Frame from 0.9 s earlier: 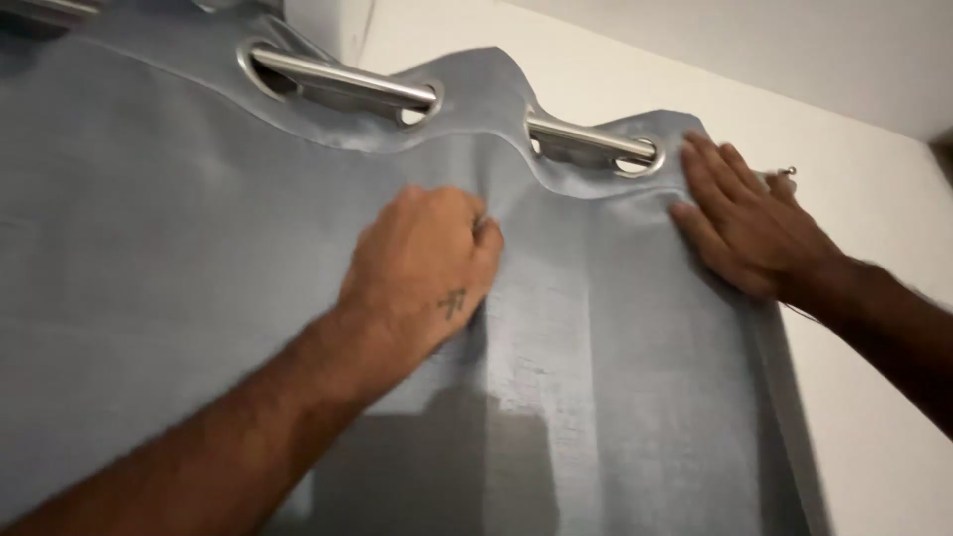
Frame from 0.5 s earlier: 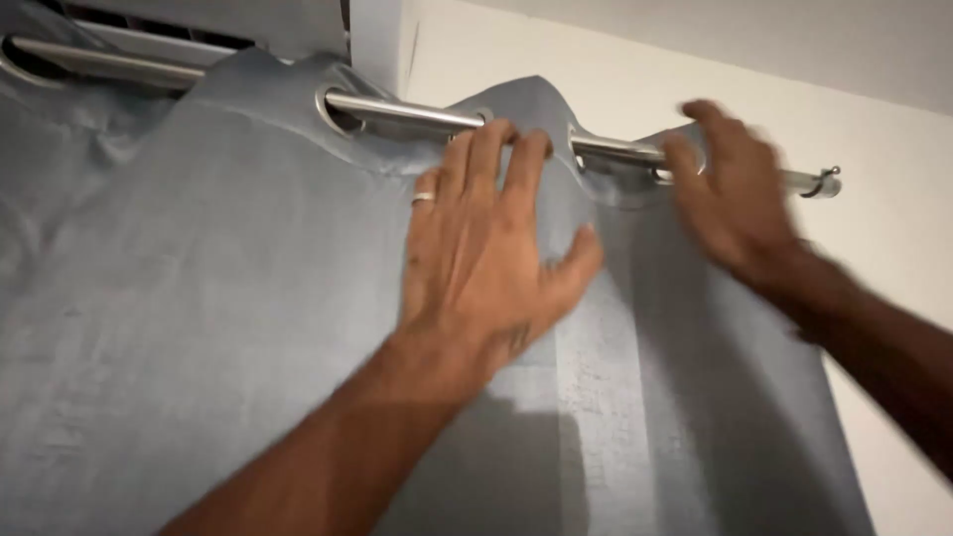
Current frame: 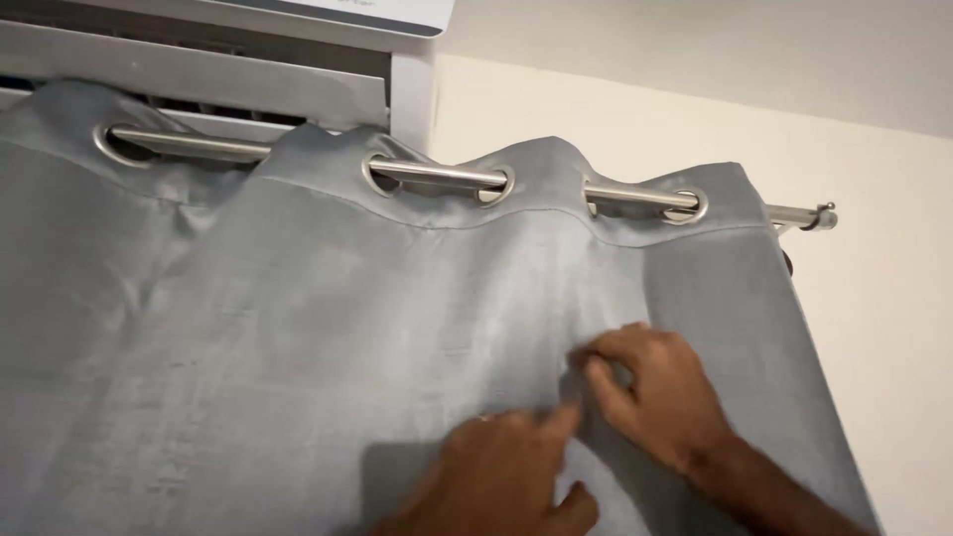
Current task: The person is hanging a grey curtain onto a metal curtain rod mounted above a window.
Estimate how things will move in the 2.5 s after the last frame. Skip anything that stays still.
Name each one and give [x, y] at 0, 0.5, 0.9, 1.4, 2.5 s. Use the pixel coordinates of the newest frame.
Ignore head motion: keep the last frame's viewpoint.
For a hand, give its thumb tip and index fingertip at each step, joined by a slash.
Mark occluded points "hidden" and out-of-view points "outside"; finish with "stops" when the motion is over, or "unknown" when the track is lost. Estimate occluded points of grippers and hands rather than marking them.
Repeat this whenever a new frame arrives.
grey eyelet curtain: [424, 357] [419, 341] [347, 342] [366, 355] [291, 392]
left hand: [584, 445]/[560, 371] [393, 325]/[369, 244] [282, 335]/[286, 257] [215, 449]/[233, 404] outside
right hand: [593, 367]/[572, 341] [499, 257]/[521, 268] [356, 255]/[376, 233] [348, 247]/[376, 277] [127, 351]/[171, 335]

